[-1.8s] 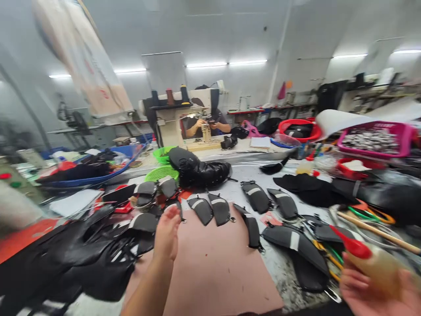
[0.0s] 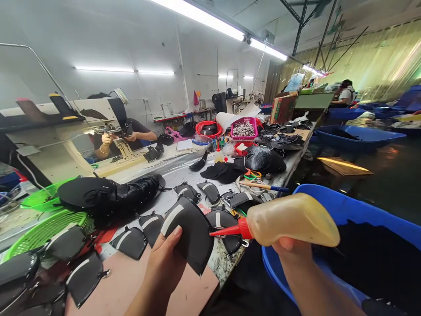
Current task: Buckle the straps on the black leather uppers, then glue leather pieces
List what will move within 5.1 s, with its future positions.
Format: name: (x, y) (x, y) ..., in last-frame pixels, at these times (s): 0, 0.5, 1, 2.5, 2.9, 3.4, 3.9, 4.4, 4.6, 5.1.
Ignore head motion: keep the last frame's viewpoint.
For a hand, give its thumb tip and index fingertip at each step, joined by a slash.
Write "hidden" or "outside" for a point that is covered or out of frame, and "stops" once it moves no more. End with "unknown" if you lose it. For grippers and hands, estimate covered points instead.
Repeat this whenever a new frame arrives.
glue squeeze bottle with red nozzle: (288, 221) (287, 218) (286, 217) (293, 236) (278, 216) (269, 215) (273, 222) (273, 226) (275, 225) (277, 233)
black leather upper with grey stripe: (189, 233) (192, 241) (191, 240) (183, 234) (190, 277) (191, 285) (189, 279) (190, 264) stops
left hand: (180, 227)/(179, 217) (185, 231)/(186, 224) (185, 230)/(186, 222) (175, 220)/(182, 219) (180, 276)/(197, 245) (180, 287)/(202, 254) (183, 277)/(198, 244) (185, 263)/(194, 233) stops
right hand: (278, 239)/(282, 212) (282, 231)/(279, 208) (285, 230)/(284, 212) (299, 259)/(279, 220) (277, 233)/(270, 207) (266, 230)/(258, 208) (271, 234)/(262, 215) (271, 235)/(265, 218) (271, 237)/(267, 220) (270, 247)/(268, 226)

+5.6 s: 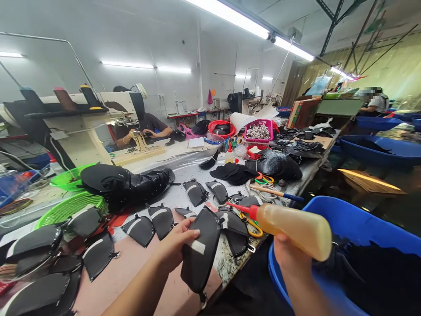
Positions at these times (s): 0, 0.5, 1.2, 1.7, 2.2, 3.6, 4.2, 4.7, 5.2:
glue squeeze bottle with red nozzle: (291, 228) (318, 219) (309, 218) (309, 220) (303, 219) (320, 228) (314, 231) (310, 227) (306, 236)
black leather upper with grey stripe: (201, 248) (196, 197) (182, 200) (184, 226) (170, 241) stops
black leather upper with grey stripe: (195, 192) (195, 192) (195, 192) (195, 192) (195, 192) hidden (211, 229) (213, 231) (209, 226)
left hand: (201, 231)/(202, 220) (188, 187)/(192, 186) (171, 201)/(171, 197) (177, 230)/(174, 224) (188, 246)/(192, 261) unknown
right hand: (279, 232)/(290, 213) (323, 213)/(308, 210) (313, 211)/(301, 212) (312, 214)/(301, 213) (308, 216)/(294, 214) (318, 244)/(313, 214) (306, 245)/(307, 223) (303, 239)/(306, 218) (298, 248)/(295, 228)

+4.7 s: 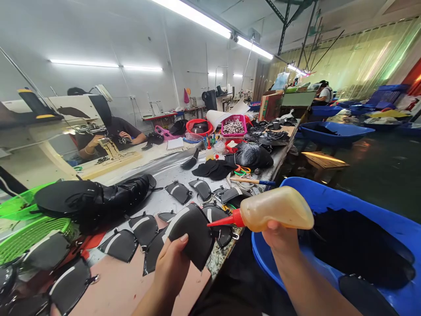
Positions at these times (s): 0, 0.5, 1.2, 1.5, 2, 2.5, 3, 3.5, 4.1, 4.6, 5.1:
glue squeeze bottle with red nozzle: (272, 210) (272, 219) (266, 232) (276, 224) (267, 211) (264, 213) (266, 216) (265, 223) (264, 224) (269, 215) (265, 216)
black leather upper with grey stripe: (191, 233) (186, 229) (184, 226) (184, 231) (192, 269) (193, 271) (191, 263) (190, 256) (189, 255) (131, 264) (127, 239)
left hand: (185, 232)/(186, 219) (184, 227)/(182, 210) (183, 225)/(183, 212) (179, 221)/(184, 215) (193, 245)/(198, 235) (194, 248)/(200, 236) (192, 241)/(196, 228) (189, 235)/(190, 222) (190, 234)/(192, 221) (129, 248)/(128, 245) (113, 233)/(117, 231)
right hand: (268, 222)/(270, 202) (266, 231)/(264, 213) (264, 249)/(256, 225) (279, 241)/(267, 222) (263, 223)/(260, 203) (259, 225)/(259, 205) (263, 228)/(260, 212) (262, 233)/(261, 217) (254, 236)/(259, 210) (262, 218)/(278, 206) (257, 221)/(268, 207)

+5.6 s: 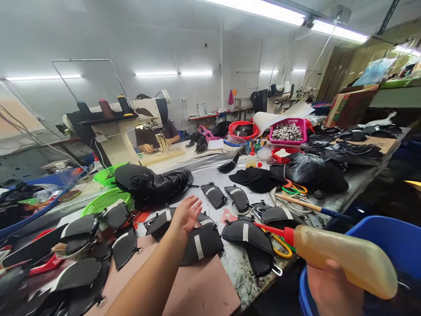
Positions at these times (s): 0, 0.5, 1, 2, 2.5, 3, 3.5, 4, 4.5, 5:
glue squeeze bottle with red nozzle: (341, 257) (355, 258) (370, 259) (359, 266) (351, 259) (354, 267) (341, 282) (384, 282) (336, 252) (326, 249)
black leather upper with grey stripe: (214, 195) (210, 187) (206, 180) (221, 244) (223, 246) (221, 238) (218, 235) (214, 235) (220, 283) (221, 288)

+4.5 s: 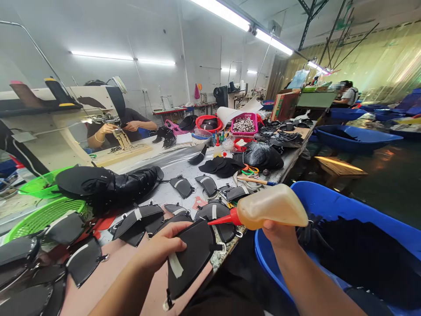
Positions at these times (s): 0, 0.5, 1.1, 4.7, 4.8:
glue squeeze bottle with red nozzle: (268, 208) (264, 208) (266, 216) (281, 206) (282, 207)
black leather upper with grey stripe: (190, 259) (190, 262) (188, 254) (87, 266) (87, 266)
left hand: (186, 247)/(197, 228) (184, 253)/(202, 229) (184, 244)/(195, 221) (176, 179)/(173, 180) (175, 175)/(174, 178)
right hand: (262, 222)/(262, 200) (258, 219)/(257, 200) (263, 225)/(262, 209) (275, 204)/(275, 194) (276, 205)/(277, 194)

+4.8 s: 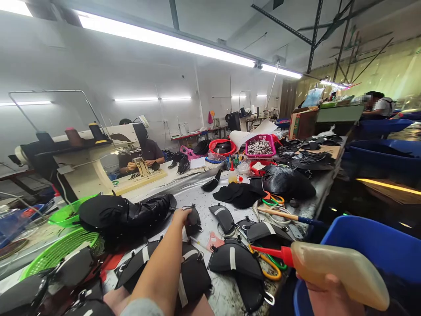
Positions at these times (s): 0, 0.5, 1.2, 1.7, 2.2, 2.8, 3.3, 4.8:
glue squeeze bottle with red nozzle: (335, 271) (353, 286) (335, 302) (333, 304) (328, 307) outside outside (303, 287)
black leather upper with grey stripe: (192, 219) (197, 254) (197, 304) (196, 299) (195, 293) (192, 284) (192, 283) outside
left hand: (189, 205)/(189, 207) (192, 252)/(188, 244) (190, 289)/(195, 276) (188, 287)/(192, 267) (186, 282)/(192, 262) (184, 277)/(189, 254) (185, 277)/(194, 257) outside/(208, 291)
right hand: (325, 269)/(321, 246) (357, 312)/(341, 267) outside/(325, 281) outside/(317, 283) outside/(314, 284) outside/(307, 292) outside (296, 310)/(295, 267)

